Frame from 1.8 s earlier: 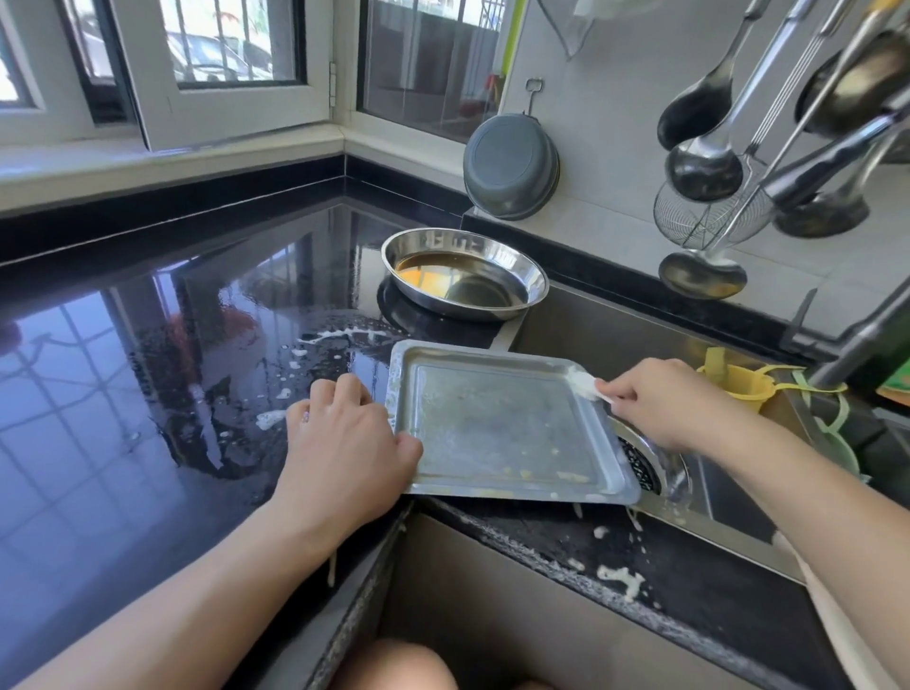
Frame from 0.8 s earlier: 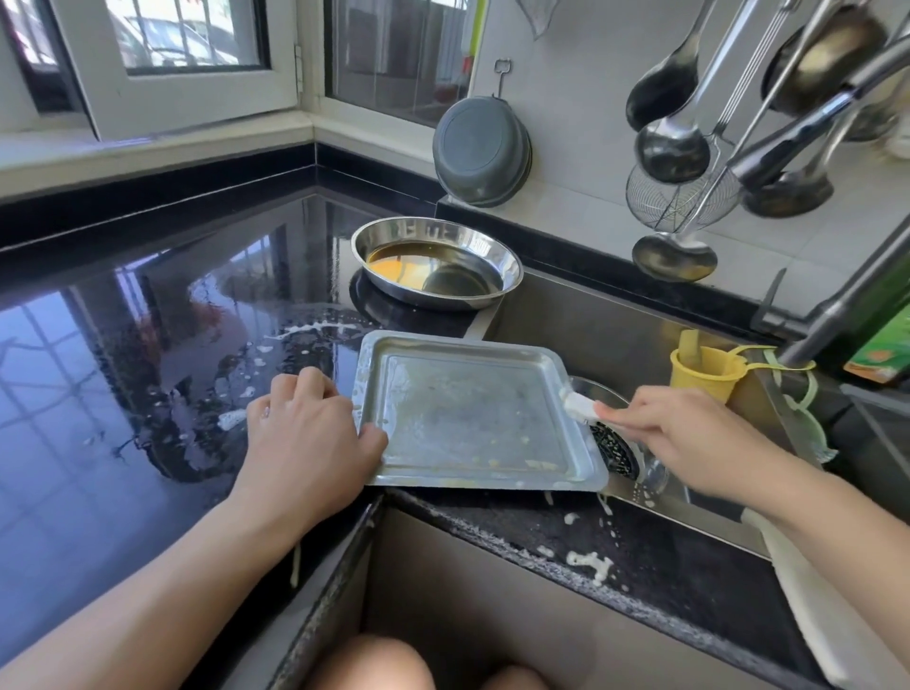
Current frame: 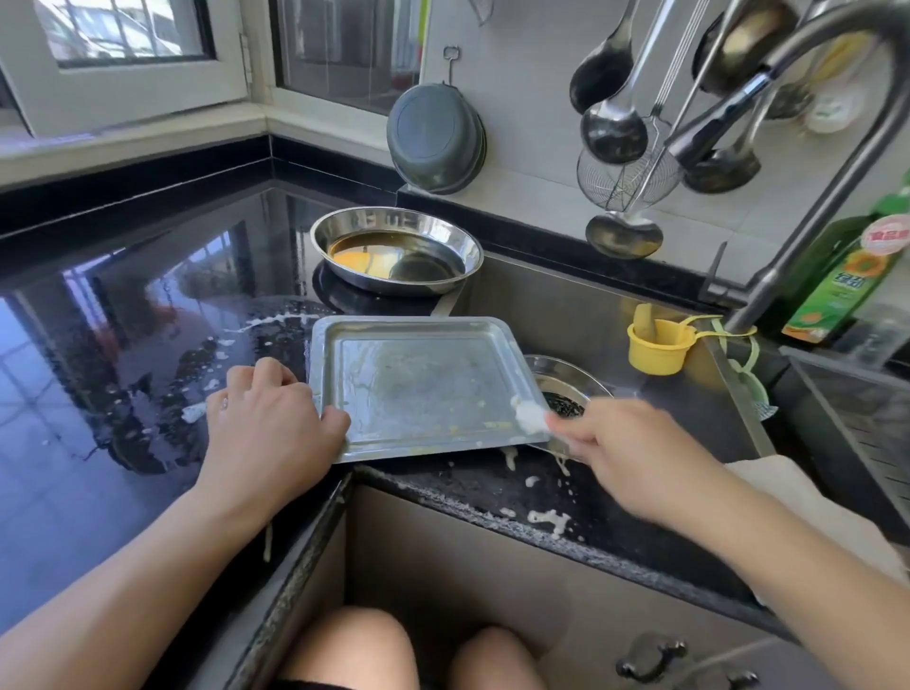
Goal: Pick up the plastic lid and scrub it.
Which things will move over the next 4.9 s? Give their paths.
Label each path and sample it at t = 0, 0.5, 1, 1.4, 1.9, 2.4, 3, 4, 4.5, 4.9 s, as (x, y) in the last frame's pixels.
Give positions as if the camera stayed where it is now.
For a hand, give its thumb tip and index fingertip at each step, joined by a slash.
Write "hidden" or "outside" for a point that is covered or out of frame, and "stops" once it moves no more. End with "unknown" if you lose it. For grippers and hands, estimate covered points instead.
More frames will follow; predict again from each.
gray rectangular tray-like lid: (422, 386) (428, 387) (428, 386) (424, 385) (416, 386) (419, 381) (425, 394) (433, 394) (443, 401) (445, 404)
small white scrub brush: (539, 420) (561, 428) (514, 443) (454, 445) (367, 398) (331, 445) (368, 331) (376, 336) (463, 346) (381, 339)
left hand: (329, 401)/(304, 420) (327, 402)/(302, 422) (323, 404)/(299, 426) (312, 400)/(303, 421) (298, 415)/(304, 439) (276, 441)/(323, 437) (346, 402)/(315, 427) (342, 402)/(316, 426) (335, 401)/(315, 417) (342, 398)/(318, 412)
right hand: (565, 431)/(533, 416) (579, 441)/(553, 404) (533, 458)/(515, 439) (471, 464)/(455, 446) (400, 425)/(367, 403) (374, 445)/(328, 436) (399, 334)/(375, 328) (417, 331)/(381, 324) (496, 339)/(468, 346) (421, 338)/(383, 331)

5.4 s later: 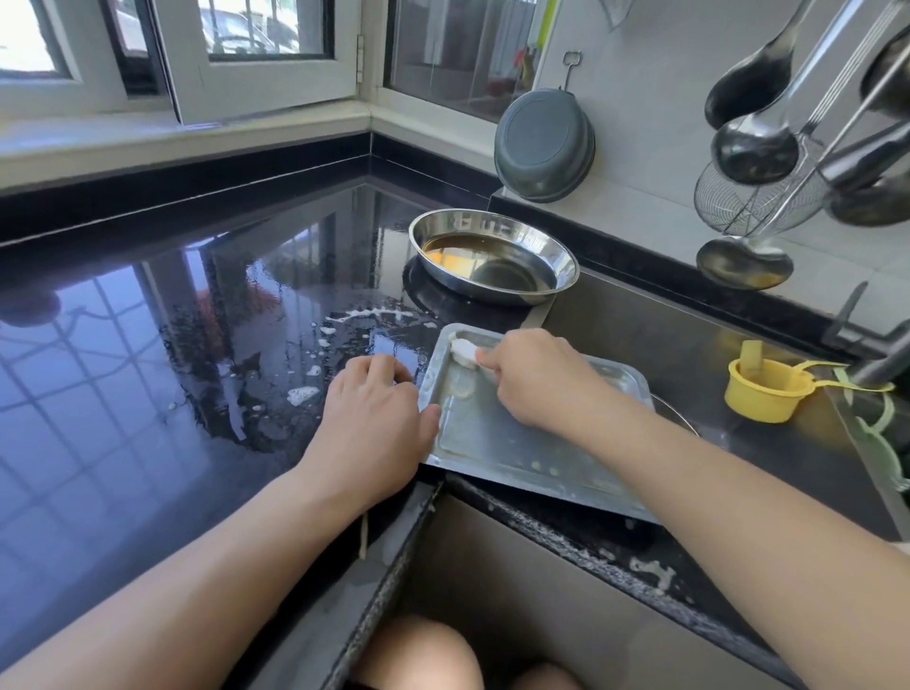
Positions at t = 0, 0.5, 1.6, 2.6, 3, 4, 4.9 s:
gray rectangular tray-like lid: (537, 424) (530, 403) (530, 406) (536, 405) (534, 411) (535, 430) (537, 427)
small white scrub brush: (469, 353) (461, 398) (449, 438) (492, 381) (499, 357) (547, 368) (529, 362)
left hand: (435, 398)/(400, 427) (418, 405)/(408, 422) (402, 408)/(397, 424) (418, 397)/(390, 423) (424, 397)/(398, 413) (427, 393)/(402, 405) (427, 393)/(403, 407)
right hand: (507, 361)/(469, 346) (487, 404)/(461, 396) (486, 431)/(452, 430) (527, 377)/(491, 371) (534, 359)/(494, 349) (578, 371)/(550, 363) (561, 367)/(530, 354)

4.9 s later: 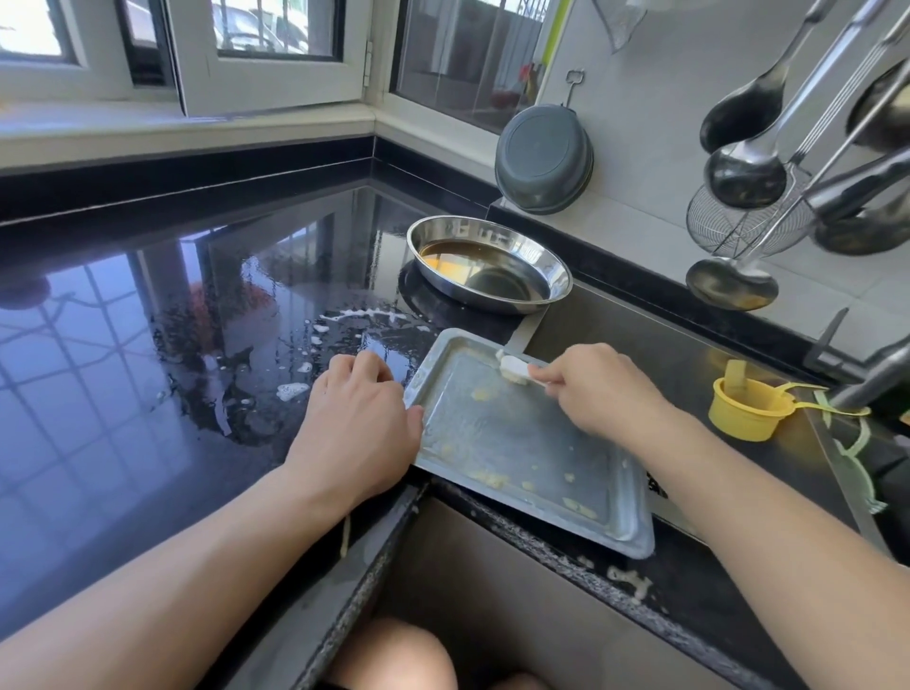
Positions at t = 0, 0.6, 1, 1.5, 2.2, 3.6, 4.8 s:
small white scrub brush: (519, 370) (473, 354) (448, 417) (460, 323) (588, 406) (601, 401) (609, 441)
left hand: (417, 395)/(392, 408) (420, 396)/(395, 406) (418, 398)/(384, 426) (413, 404)/(387, 428) (412, 399)/(388, 420) (416, 399)/(391, 413) (407, 396)/(376, 410)
right hand: (550, 376)/(521, 363) (512, 362)/(476, 349) (485, 429)/(447, 409) (493, 352)/(476, 342) (618, 416)/(585, 395) (626, 403)/(617, 400) (642, 449)/(650, 468)

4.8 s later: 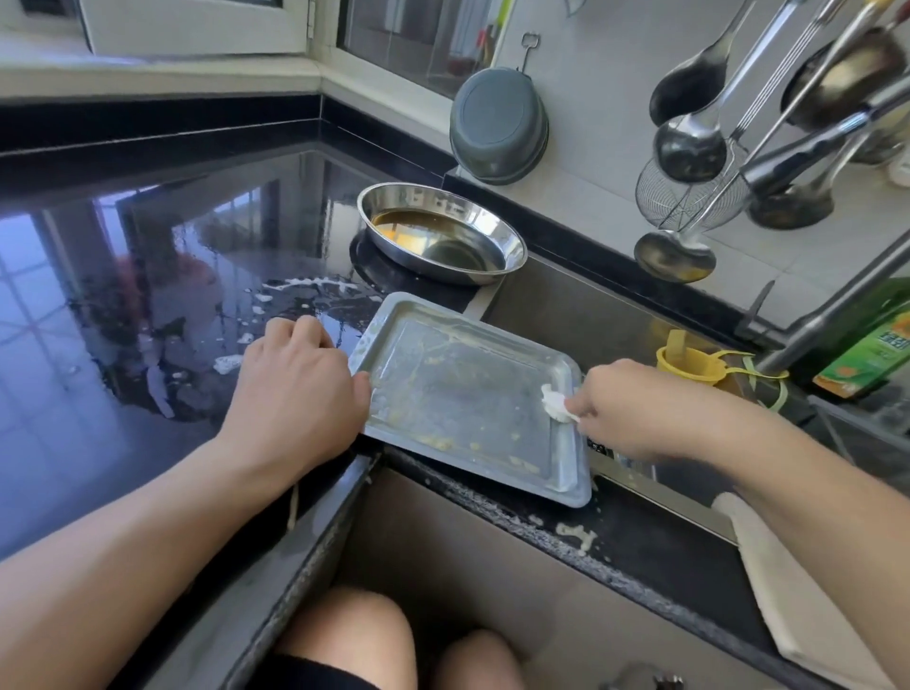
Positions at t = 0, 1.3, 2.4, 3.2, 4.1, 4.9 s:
gray rectangular tray-like lid: (465, 391) (466, 388) (466, 387) (470, 392) (477, 393) (482, 400)
small white scrub brush: (559, 405) (440, 432) (431, 442) (390, 436) (438, 419) (423, 395)
left hand: (357, 366)/(325, 382) (353, 366)/(325, 385) (355, 360)/(334, 389) (358, 364)/(355, 403) (380, 382)/(403, 374) (378, 377)/(406, 368)
right hand: (590, 412)/(597, 430) (485, 434)/(433, 420) (464, 443)/(432, 437) (427, 429)/(407, 429) (469, 412)/(440, 409) (452, 401)/(419, 395)

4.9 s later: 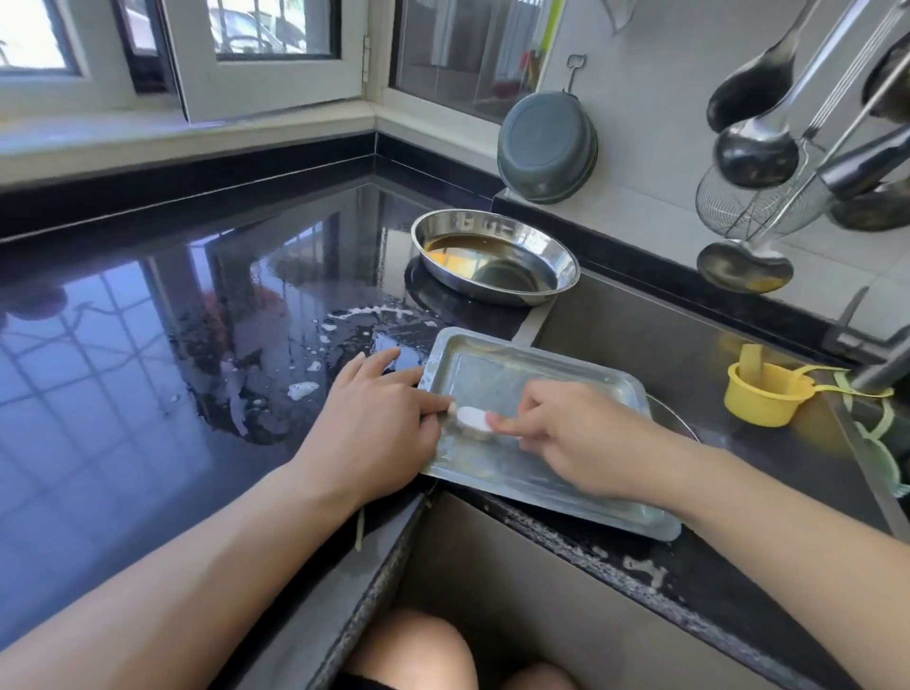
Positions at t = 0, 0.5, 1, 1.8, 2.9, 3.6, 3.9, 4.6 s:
gray rectangular tray-like lid: (539, 425) (542, 434) (542, 431) (544, 427) (535, 425) (535, 424) (533, 424) (523, 416)
small white scrub brush: (479, 420) (484, 353) (558, 381) (536, 391) (563, 393) (578, 415) (591, 426) (596, 426)
left hand: (435, 403)/(462, 393) (436, 404)/(465, 393) (436, 404)/(465, 392) (435, 402)/(457, 394) (422, 407)/(442, 402) (424, 402)/(443, 398) (423, 406)/(443, 395) (439, 421)/(446, 429)
right hand: (508, 426)/(475, 419) (525, 357)/(482, 345) (590, 389)/(554, 379) (571, 398)/(535, 386) (591, 398)/(554, 384) (610, 418)/(569, 403) (619, 431)/(577, 414) (637, 438)/(591, 416)

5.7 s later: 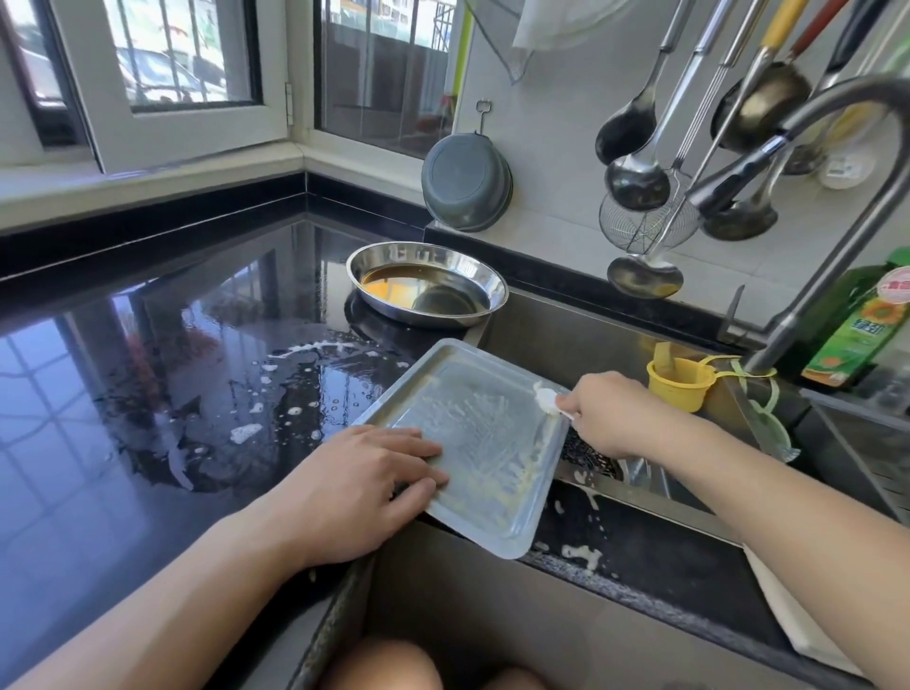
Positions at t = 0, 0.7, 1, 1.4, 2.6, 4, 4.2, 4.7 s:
small white scrub brush: (552, 403) (538, 396) (530, 390) (498, 394) (484, 373) (423, 409) (477, 361) (562, 406)
left hand: (431, 478)/(452, 479) (436, 475)/(435, 489) (436, 476)/(435, 490) (438, 475)/(428, 495) (439, 480)/(437, 494) (441, 480)/(431, 501) (444, 483)/(439, 502) (449, 529)/(456, 485)
right hand: (582, 410)/(563, 409) (571, 393)/(544, 383) (554, 390)/(544, 382) (524, 400)/(506, 391) (508, 378)/(490, 368) (460, 413)/(423, 399) (513, 365)/(481, 349) (594, 406)/(565, 401)

